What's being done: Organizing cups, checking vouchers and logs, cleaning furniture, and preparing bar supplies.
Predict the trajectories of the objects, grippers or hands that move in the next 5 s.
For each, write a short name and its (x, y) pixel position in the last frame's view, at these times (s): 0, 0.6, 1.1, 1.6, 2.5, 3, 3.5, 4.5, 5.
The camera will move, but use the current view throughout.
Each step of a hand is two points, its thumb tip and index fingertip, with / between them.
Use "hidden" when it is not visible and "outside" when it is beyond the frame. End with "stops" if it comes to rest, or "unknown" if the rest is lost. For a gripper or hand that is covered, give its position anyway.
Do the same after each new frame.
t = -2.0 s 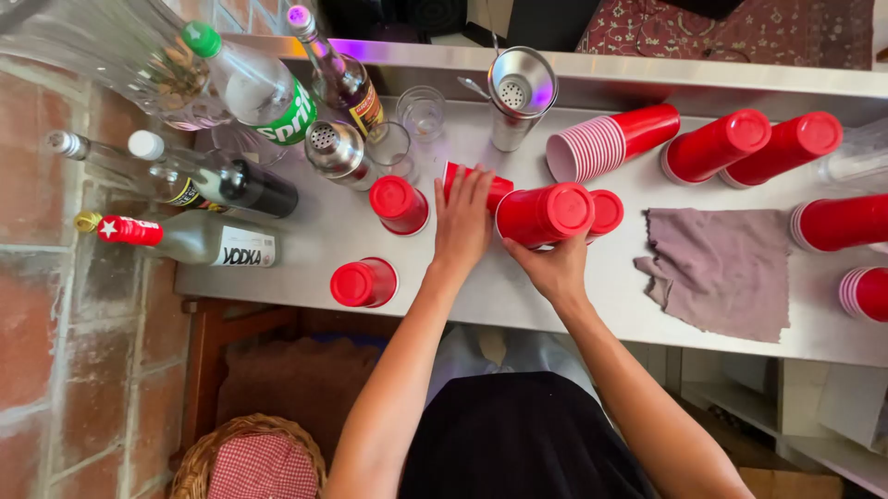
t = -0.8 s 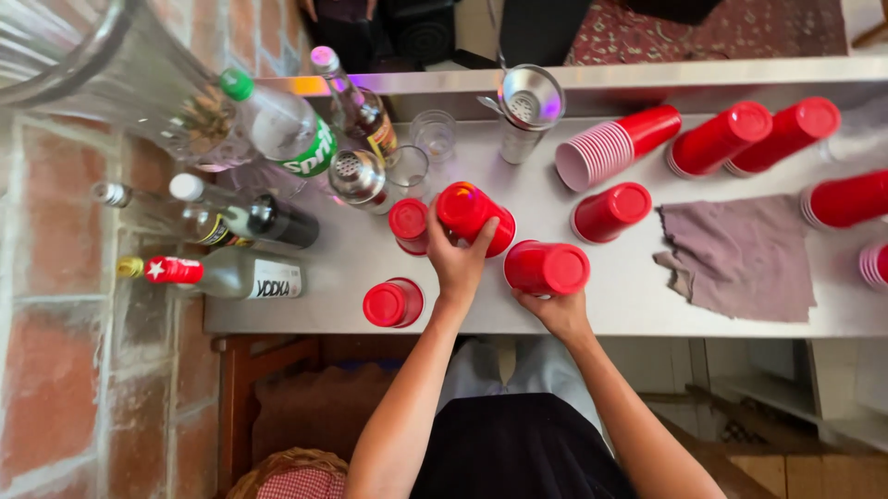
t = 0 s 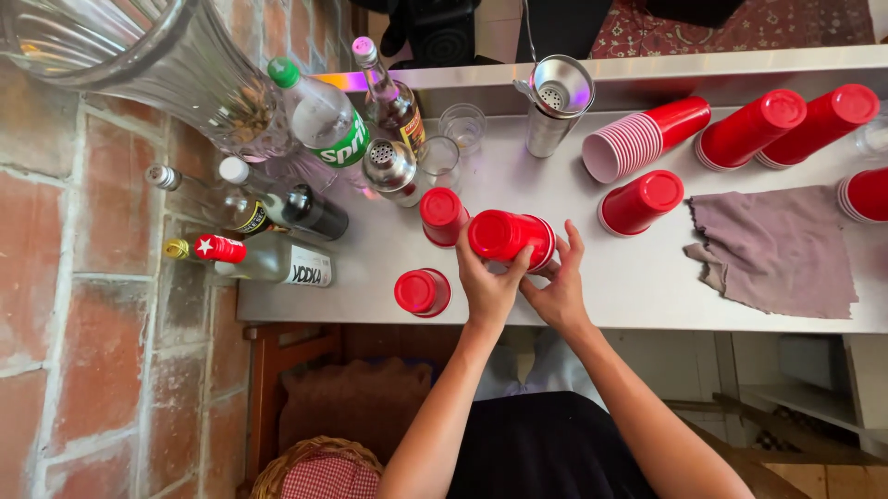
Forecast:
red plastic cup: (501, 237) (523, 205) hidden hidden hidden hidden hidden hidden hidden
short stack of red cups: (529, 243) (519, 214) stops
tall stack of red cups: (645, 137) (645, 137) (645, 137) (652, 141) (661, 130) (678, 122) (700, 121) (748, 273) (823, 280)
left hand: (530, 248)/(471, 219) (550, 217)/(489, 196) (619, 159)/(611, 149) (615, 154)/(603, 158) (626, 163)/(618, 167) (652, 165)/(646, 167) (650, 182)/(644, 182) (653, 312)/(659, 301) (729, 321)/(734, 313)
right hand: (517, 279)/(570, 224) (612, 220)/(627, 190) (716, 139)/(721, 126) (669, 159)/(683, 128) (678, 124)/(657, 132) (679, 127)/(660, 126) (695, 142)/(682, 126) (676, 302)/(740, 272) (746, 315)/(816, 282)

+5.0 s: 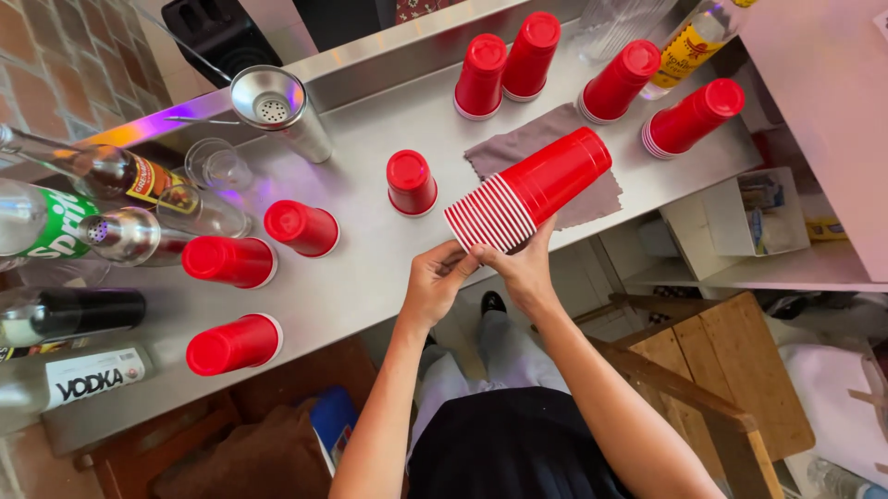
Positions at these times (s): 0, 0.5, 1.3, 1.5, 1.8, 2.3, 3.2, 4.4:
tall stack of red cups: (529, 191) (574, 160) (602, 135) (632, 116) (592, 133) (483, 159) (366, 116) (570, 130)
red plastic cup: hidden hidden (526, 196) (511, 202) (446, 230) (423, 273) (285, 197) hidden
left hand: (474, 256)/(482, 246) (512, 217)/(523, 216) (522, 209)/(531, 204) (462, 214)/(470, 205) (405, 223)/(414, 205) (460, 302)/(403, 243) (312, 205)/(277, 190) (513, 193)/(522, 186)
right hand: (475, 247)/(530, 194) (528, 210)/(577, 163) (551, 189)/(602, 139) (582, 171)/(622, 125) (541, 204)/(592, 140) (444, 246)/(497, 158) (317, 198)/(391, 125) (525, 188)/(541, 145)

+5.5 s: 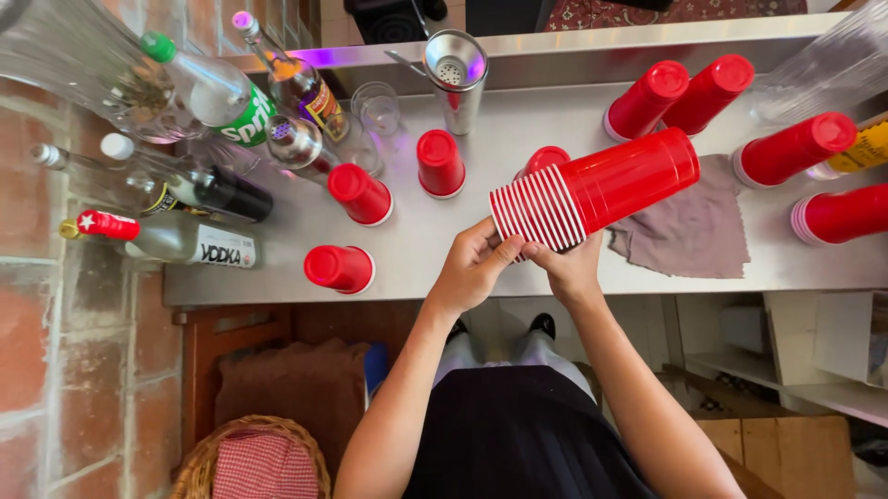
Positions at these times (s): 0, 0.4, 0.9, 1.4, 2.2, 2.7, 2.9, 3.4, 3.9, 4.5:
tall stack of red cups: (594, 190) (605, 188) (550, 219) (537, 215) (656, 208) (760, 200) (807, 199) (707, 212) (640, 215) (646, 248)
short stack of red cups: hidden (450, 230) (447, 231) (429, 228) (421, 228) stops
short stack of red cups: hidden hidden hidden hidden hidden (653, 210) (640, 220) (538, 241) (508, 238) (508, 238)
left hand: (516, 239)/(529, 222) (392, 219)/(419, 214) (401, 230)/(424, 232) (396, 234)/(398, 224) (576, 237)/(580, 228) (659, 229)/(659, 221) (603, 225)/(613, 216) (507, 240)/(510, 227) (477, 219)/(477, 215) (570, 255)/(577, 246)
right hand: (527, 244)/(547, 203) (524, 223)/(573, 188) (477, 253)/(539, 218) (469, 252)/(528, 213) (577, 248)/(608, 216) (680, 232)/(716, 204) (715, 224)/(764, 202) (638, 248)/(689, 212) (578, 257)/(612, 223) (572, 285)/(608, 248)

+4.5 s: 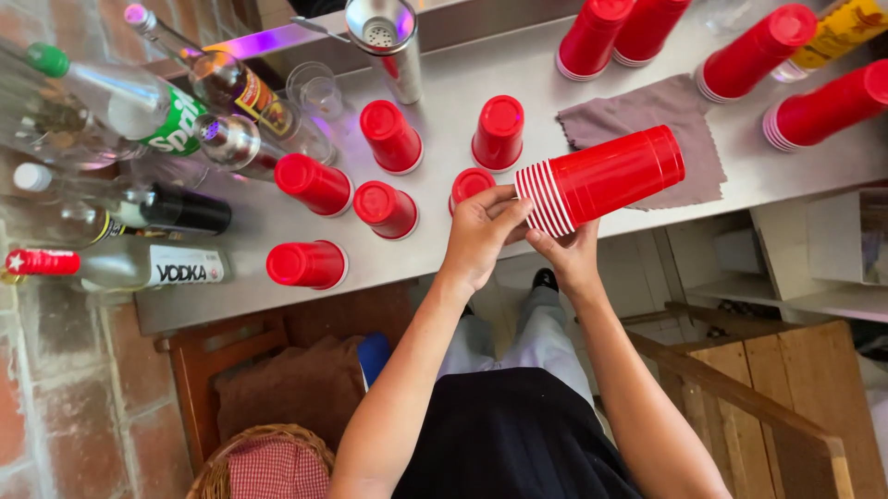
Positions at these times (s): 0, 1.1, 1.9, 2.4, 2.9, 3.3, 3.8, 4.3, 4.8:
tall stack of red cups: (599, 179) (705, 120) (675, 122) (575, 142) (567, 164) (563, 144) outside outside outside
short stack of red cups: hidden hidden hidden (498, 194) (429, 205) (437, 187) (475, 81) (499, 8) (508, 42)
left hand: (522, 201)/(530, 191) (636, 166)/(634, 159) (621, 173)/(619, 167) (498, 213)/(497, 202) (377, 223)/(390, 219) (407, 185)/(363, 157) (495, 117)/(447, 30) (520, 28)/outside (522, 52)/(504, 8)
right hand: (533, 233)/(565, 188) (640, 176)/(645, 139) (616, 183)/(616, 145) (534, 200)/(540, 156) (510, 189)/(555, 154) (529, 175)/(548, 141) (572, 56)/(575, 27) (583, 31)/outside (563, 56)/(605, 5)

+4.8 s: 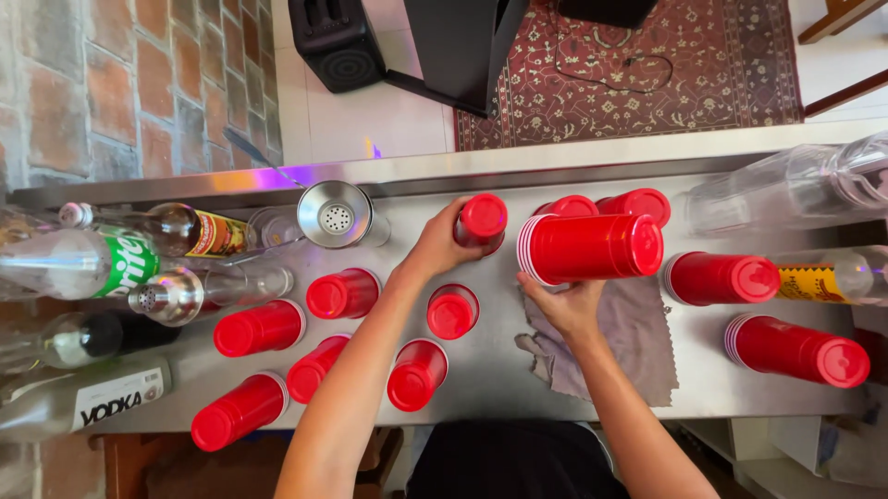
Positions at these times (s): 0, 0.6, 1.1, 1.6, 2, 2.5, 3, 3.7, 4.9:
tall stack of red cups: (590, 248) (553, 265) (500, 353) (482, 434) (514, 393) (539, 371) (574, 315) (552, 278) (552, 278)
short stack of red cups: (416, 374) (416, 374) (416, 374) (416, 374) (416, 374) (416, 374) (416, 374) (416, 374) (391, 363)
mauve cleaning cloth: (608, 337) (608, 337) (608, 337) (608, 337) (608, 337) (605, 329) (638, 337) (622, 357) (487, 331)
left hand: (487, 251)/(478, 199) (483, 278)/(484, 244) (447, 398)/(456, 360) (484, 497)/(472, 399) (533, 436)/(509, 370) (564, 397)/(527, 352) (595, 341)/(556, 297) (514, 377)/(509, 354) (422, 378)/(415, 362)
right hand: (523, 277)/(572, 236) (513, 330)/(546, 261) (489, 416)/(507, 342) outside/(487, 413) (535, 454)/(565, 385) (567, 360)/(586, 326) (638, 346)/(645, 331) (602, 367)/(619, 355) (452, 344)/(455, 299)

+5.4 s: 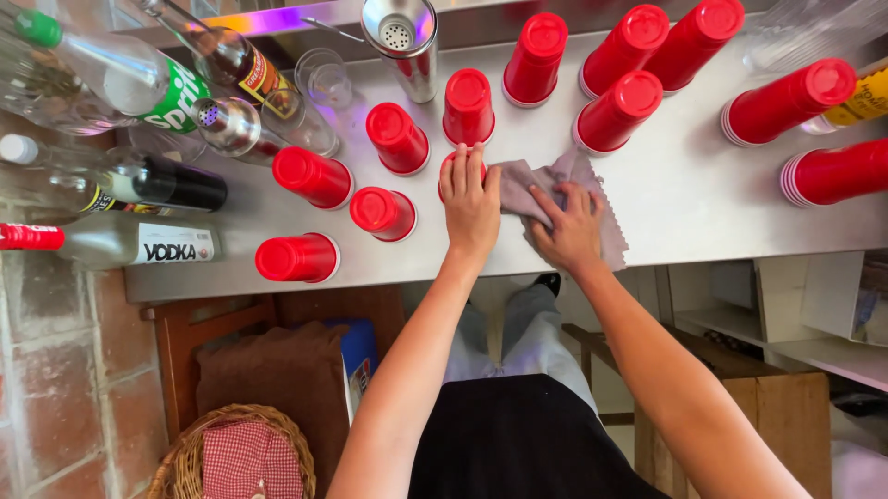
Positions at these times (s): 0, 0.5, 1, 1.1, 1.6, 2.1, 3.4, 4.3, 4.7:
mauve cleaning cloth: (559, 205) (603, 221) (677, 199) (676, 198) (676, 159) (673, 165) (516, 236) (635, 185) (652, 186)
left hand: (491, 180)/(492, 166) (563, 195)/(567, 182) (607, 196)/(603, 184) (609, 193)/(604, 187) (620, 175)/(588, 161) (610, 186)/(608, 173) (510, 234)/(516, 228) (636, 185)/(630, 159) (623, 191)/(623, 163)
right hand: (533, 225)/(533, 189) (567, 235)/(566, 196) (645, 209)/(665, 166) (643, 207)/(665, 165) (644, 170)/(659, 127) (651, 176)/(666, 141) (539, 249)/(580, 210) (669, 209)/(716, 138) (672, 186)/(672, 164)

